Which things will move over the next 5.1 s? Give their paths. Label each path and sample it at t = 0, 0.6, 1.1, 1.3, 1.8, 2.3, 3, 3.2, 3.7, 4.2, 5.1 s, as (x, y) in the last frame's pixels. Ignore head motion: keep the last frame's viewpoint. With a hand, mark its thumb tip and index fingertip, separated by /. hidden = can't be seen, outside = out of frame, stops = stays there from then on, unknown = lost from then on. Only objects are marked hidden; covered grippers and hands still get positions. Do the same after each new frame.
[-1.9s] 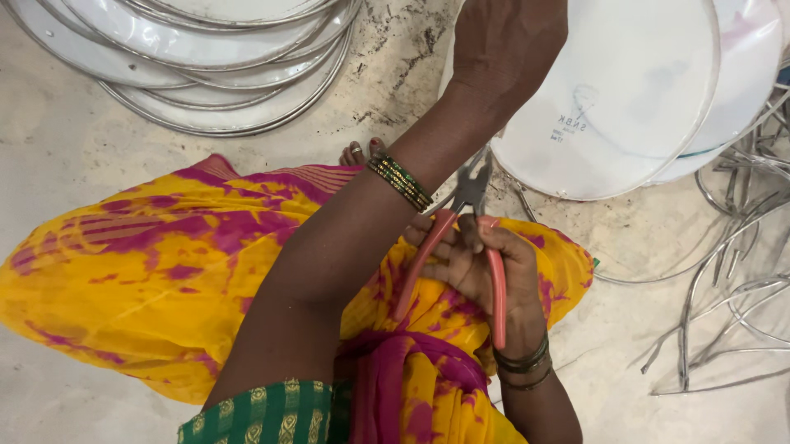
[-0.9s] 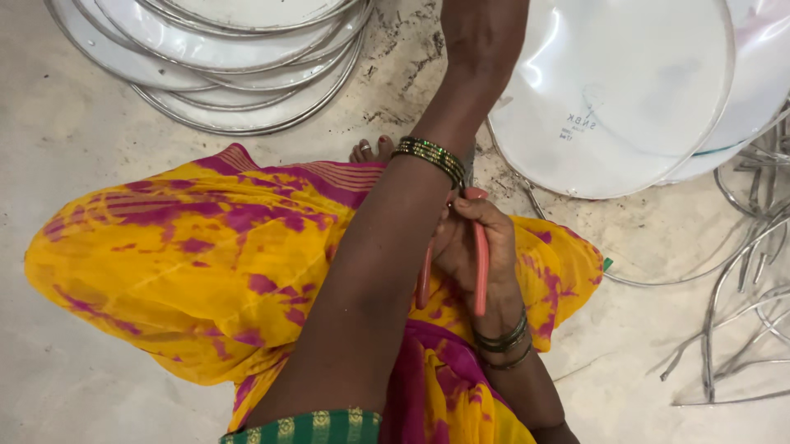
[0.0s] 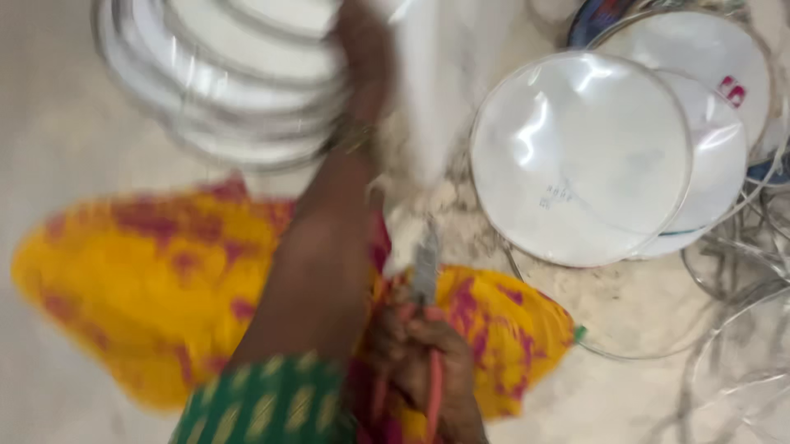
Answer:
red-handled pliers: (417, 314) (441, 247) (423, 249) (424, 250) (422, 250) (425, 247) (426, 264) (426, 268) (430, 272) (433, 273) (440, 267)
translucent drum head with black logo: (438, 74) (420, 71) (426, 67) (444, 107) hidden hidden (396, 22) (393, 16) (394, 10) (398, 11) (410, 7)
silver metal rim strip: hidden (475, 108) (415, 123) (417, 142) hidden hidden hidden hidden (378, 46) (381, 50) (393, 41)
left hand: (366, 12)/(362, 28) outside/(344, 18) outside/(385, 1) outside/(410, 6) outside (441, 21)/outside (458, 41)/outside (464, 32)/outside (474, 37)/outside (474, 43)/outside (475, 48)/outside
right hand: (446, 255)/(433, 245) (444, 253)/(424, 238) (417, 267)/(403, 244) (418, 269)/(405, 247) (417, 268)/(402, 241) (423, 246)/(406, 230) (427, 247)/(415, 241) (429, 247)/(418, 242) (437, 240)/(429, 241) (440, 239)/(428, 238) (448, 229)/(437, 222)

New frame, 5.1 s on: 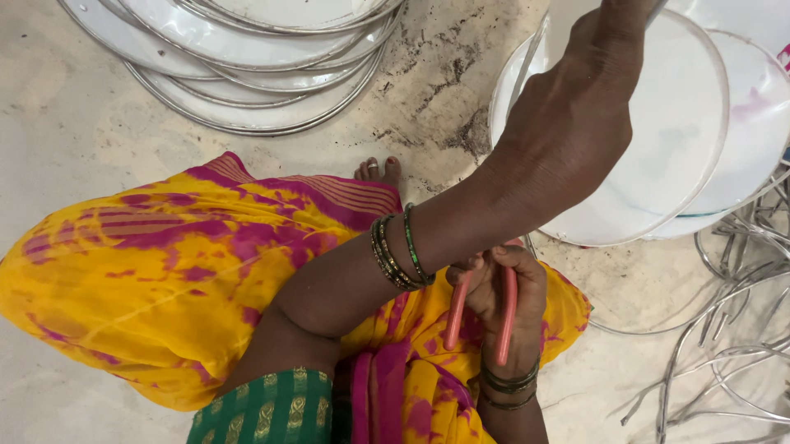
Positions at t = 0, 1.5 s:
red-handled pliers: (486, 286) (498, 272)
translucent drum head with black logo: (562, 31) (537, 48)
left hand: (605, 88)/outside (591, 74)/outside

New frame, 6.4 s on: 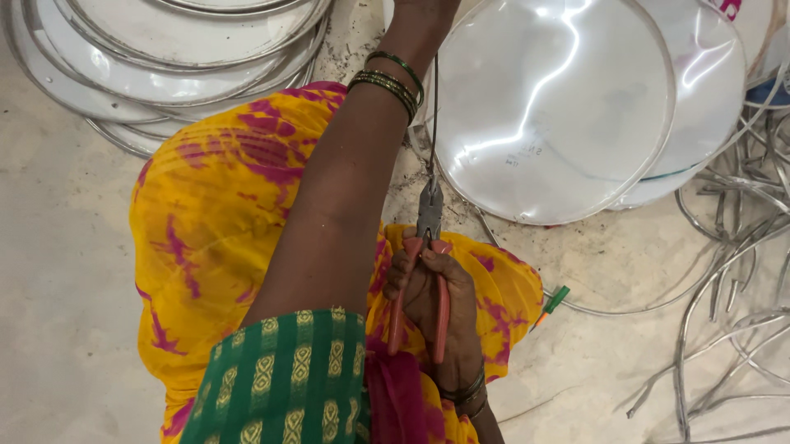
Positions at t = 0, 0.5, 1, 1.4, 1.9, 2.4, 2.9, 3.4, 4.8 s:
red-handled pliers: (425, 253) (417, 244) (410, 227) (410, 229) (423, 236) (444, 245) (427, 272) (430, 260) (457, 276)
translucent drum head with black logo: hidden hidden (439, 87) (447, 69) (456, 44) (511, 64) (389, 34) (430, 63) (396, 61)
silver metal rim strip: hidden hidden hidden hidden hidden hidden (411, 137) (415, 154) (459, 182)
right hand: (431, 253)/(410, 243) (416, 245)/(400, 236) (407, 222)/(397, 220) (409, 221)/(398, 224) (408, 211)/(391, 200) (431, 235)/(413, 220) (430, 278)/(408, 265) (427, 261)/(404, 241) (445, 276)/(437, 264)

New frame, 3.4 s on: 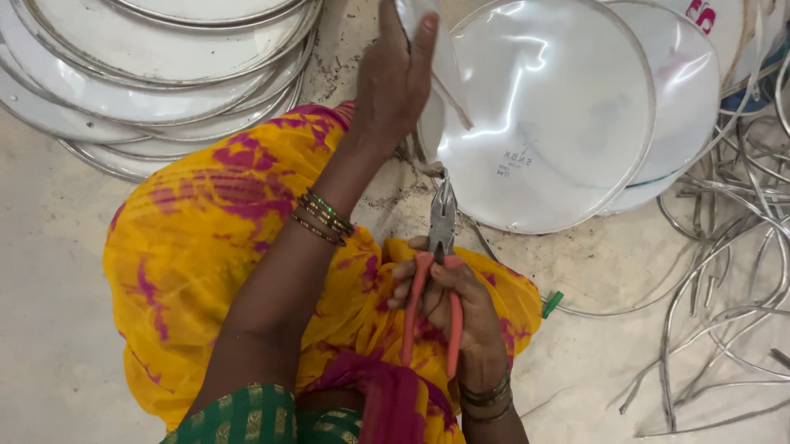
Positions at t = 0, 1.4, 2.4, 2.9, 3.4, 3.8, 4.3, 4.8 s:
red-handled pliers: (437, 265) (464, 276) (551, 389) (549, 371) stops
green and orange screwdriver: (549, 307) (549, 307) (549, 307) (575, 318) (583, 303) (597, 280) (645, 196) (595, 101)
translucent drum head with black logo: (438, 74) (403, 72) (422, 116) (437, 136) (456, 165) (478, 197) (475, 199) (476, 185)
silver metal rim strip: (422, 163) (465, 189) (424, 188) (442, 161) (472, 115) (515, 47) (473, 60) (484, 65)
left hand: (431, 23)/(410, 3) (463, 192)/(461, 179) (435, 93)/(439, 99) unknown
right hand: (438, 267)/(414, 248) (454, 281)/(444, 268) (540, 406)/(552, 401) (573, 311)/(588, 291) (584, 326)/(588, 322) outside (703, 192)/(713, 182) (674, 115)/(685, 100)

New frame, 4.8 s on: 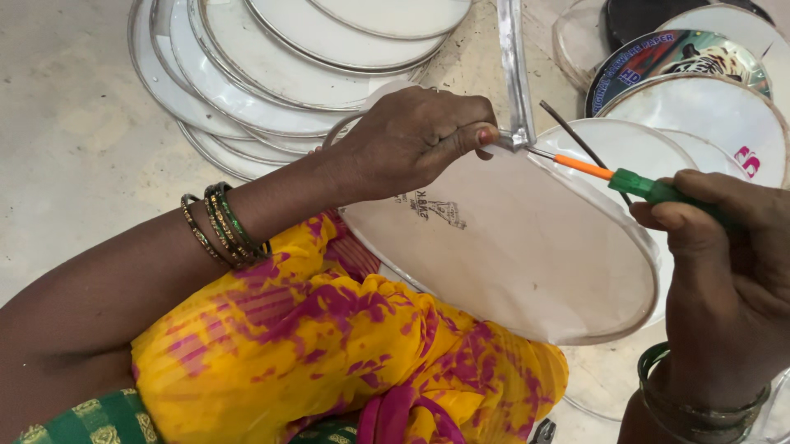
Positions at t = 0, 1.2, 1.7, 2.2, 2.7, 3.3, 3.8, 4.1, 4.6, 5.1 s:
green and orange screwdriver: (615, 178) (542, 180) (516, 174) (621, 190) (611, 203) (598, 207) (611, 209) (619, 210) (633, 212) (641, 169)
translucent drum head with black logo: (500, 234) (485, 226) (506, 223) (496, 243) (503, 239) (497, 248) (549, 234) (627, 263) (525, 260) (509, 247)
silver metal rim strip: (521, 136) (527, 119) (525, 111) (570, 161) (548, 198) (546, 202) (587, 216) (598, 183) (579, 191) (589, 168)
left hand: (493, 132)/(478, 141) (502, 119)/(485, 122) (489, 124)/(490, 109) (486, 169)/(482, 158) (475, 198)/(433, 194) (471, 193)/(423, 199) (491, 192)/(443, 199) (503, 177)/(449, 191) (494, 177)/(444, 181) (506, 168)/(464, 172)
right hand: (680, 202)/(690, 191) (542, 189)/(550, 187) (510, 189)/(528, 175) (620, 203)/(628, 174) (612, 230)/(623, 196) (572, 209)/(613, 198) (564, 204)/(553, 219) (569, 201)/(531, 211) (608, 226)/(636, 205) (634, 184)/(653, 161)

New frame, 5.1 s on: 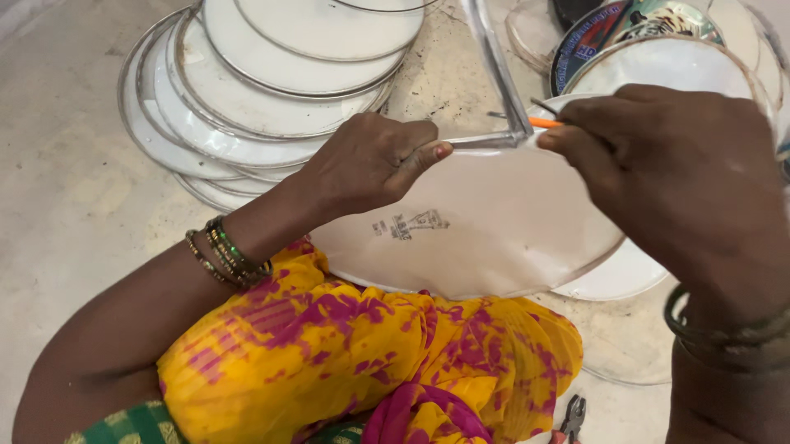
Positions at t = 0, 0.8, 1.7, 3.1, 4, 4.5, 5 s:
green and orange screwdriver: (555, 125) (577, 159) (519, 142) (489, 270) stops
translucent drum head with black logo: (467, 220) (466, 223) (584, 203) (407, 111) (403, 70) (386, 72) (376, 76)
silver metal rim strip: (520, 134) (511, 139) (571, 87) (358, 74) (478, 127) (475, 139) (492, 134)
left hand: (446, 149)/(416, 161) (439, 152)/(406, 169) (472, 137)/(452, 171) (440, 132)/(437, 114) (448, 97)/(465, 101) (464, 99)/(483, 96) (478, 117)/(496, 95)
right hand: (552, 139)/(565, 116) (560, 169)/(579, 146) (497, 145)/(486, 141) (493, 61)/(410, 85) (487, 141)/(462, 149) (493, 140)/(478, 152) (518, 141)/(503, 153)

